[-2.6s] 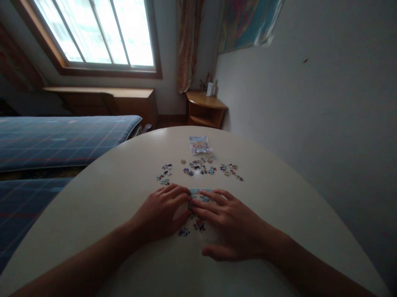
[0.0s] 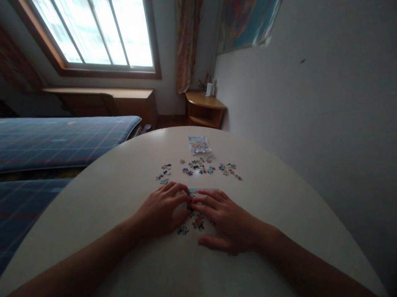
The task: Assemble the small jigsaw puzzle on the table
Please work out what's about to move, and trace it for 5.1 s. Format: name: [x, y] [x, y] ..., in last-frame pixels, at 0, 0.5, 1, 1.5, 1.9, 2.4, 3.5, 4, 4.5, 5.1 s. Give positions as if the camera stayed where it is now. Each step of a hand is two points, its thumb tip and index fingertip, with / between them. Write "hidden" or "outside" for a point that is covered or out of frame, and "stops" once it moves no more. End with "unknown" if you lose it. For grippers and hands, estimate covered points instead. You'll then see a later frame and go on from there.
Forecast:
left hand: [187, 209]/[193, 202] [185, 206]/[192, 202] [185, 205]/[191, 202] [185, 204]/[191, 202] [187, 205]/[194, 202] [188, 205]/[191, 200] [158, 183]/[159, 186] [166, 184]/[168, 184] [158, 182]/[163, 179] [160, 182]/[161, 182]
right hand: [199, 246]/[189, 207] [200, 230]/[198, 220] [201, 233]/[197, 223] [201, 257]/[192, 238] [203, 262]/[192, 240] [212, 192]/[208, 190] stops

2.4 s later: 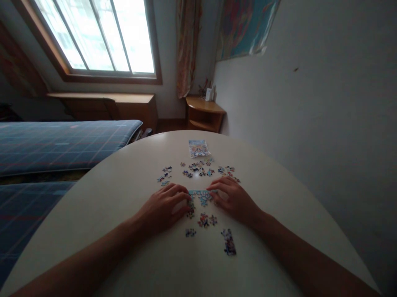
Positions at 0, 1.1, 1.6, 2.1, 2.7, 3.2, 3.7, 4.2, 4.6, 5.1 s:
pale blue puzzle piece: [165, 183] [165, 183] [165, 182] [165, 181] [164, 181] [169, 183] [192, 206] [190, 203] [196, 199] [195, 199]
left hand: [188, 206]/[191, 201] [160, 185]/[160, 187] [167, 186]/[170, 186] [160, 184]/[164, 182] [161, 184]/[163, 184] [167, 182]/[168, 184] [188, 204]/[190, 209] [184, 201]/[187, 203] [187, 210]/[197, 204] [185, 211]/[194, 209]
right hand: [211, 194]/[208, 192] [212, 194]/[207, 190] [211, 194]/[207, 189] [211, 194]/[207, 190] [212, 194]/[207, 190] [212, 194]/[207, 190] [199, 212]/[197, 205] [202, 210]/[201, 203] [205, 201]/[204, 196] [206, 199]/[202, 195]

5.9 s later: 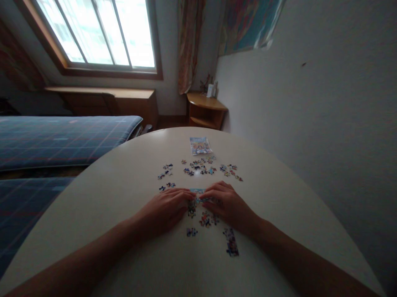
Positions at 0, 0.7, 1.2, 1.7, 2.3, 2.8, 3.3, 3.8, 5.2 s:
right hand: [203, 205]/[199, 199] [201, 203]/[197, 198] [201, 202]/[197, 198] [206, 197]/[199, 197] [207, 200]/[200, 197] [206, 199]/[200, 197] [200, 205]/[198, 197] [200, 203]/[199, 199] [199, 197]/[198, 196]

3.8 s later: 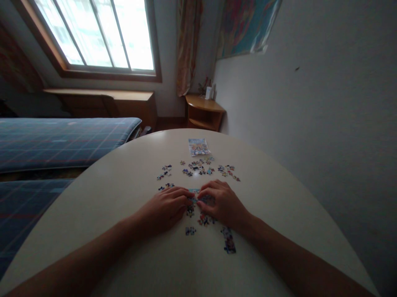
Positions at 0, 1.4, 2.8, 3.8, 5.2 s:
right hand: [199, 203]/[197, 199] [197, 197]/[197, 196] [203, 195]/[204, 196] [204, 195]/[202, 192] [198, 203]/[199, 198]

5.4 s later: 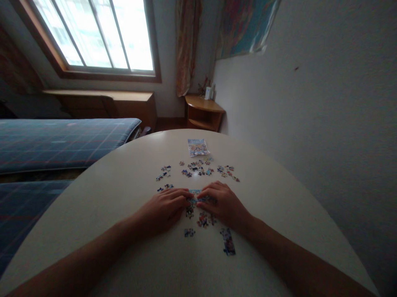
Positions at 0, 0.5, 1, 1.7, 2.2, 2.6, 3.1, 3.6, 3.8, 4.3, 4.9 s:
left hand: [183, 207]/[191, 208] [183, 208]/[196, 203] [185, 209]/[199, 203] [184, 209]/[198, 203] [184, 210]/[198, 204] [187, 211]/[198, 205] [185, 212]/[197, 205] [186, 212]/[197, 204] [186, 213]/[197, 205] [185, 211]/[197, 204] [193, 198]/[198, 190]
right hand: [197, 205]/[198, 199] [199, 198]/[197, 200] [207, 200]/[200, 197] [205, 203]/[200, 201] [205, 206]/[198, 203] [206, 207]/[197, 202] [210, 192]/[205, 191] [220, 177]/[217, 170] stops

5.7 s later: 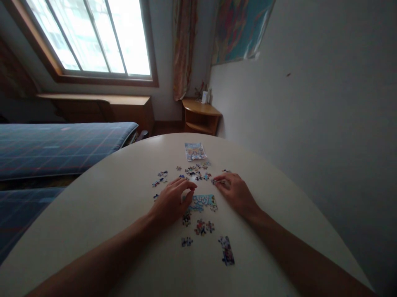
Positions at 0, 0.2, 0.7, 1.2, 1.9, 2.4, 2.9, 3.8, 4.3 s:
light blue patterned puzzle piece: [207, 177] [207, 177] [207, 177] [207, 179] [202, 194] [201, 194] [201, 194] [200, 196] [203, 194]
left hand: [191, 191]/[195, 189] [191, 191]/[196, 188] [192, 192]/[197, 189] [192, 192]/[197, 189] [197, 194]/[198, 193] [197, 195]/[199, 194] [197, 195]/[199, 194] [195, 197]/[196, 199] [196, 199]/[198, 197]
right hand: [216, 183]/[213, 180] [217, 183]/[215, 179] [217, 183]/[215, 177] [213, 184]/[206, 181] [203, 195]/[204, 192] [203, 196]/[204, 192] [203, 195]/[203, 189] stops

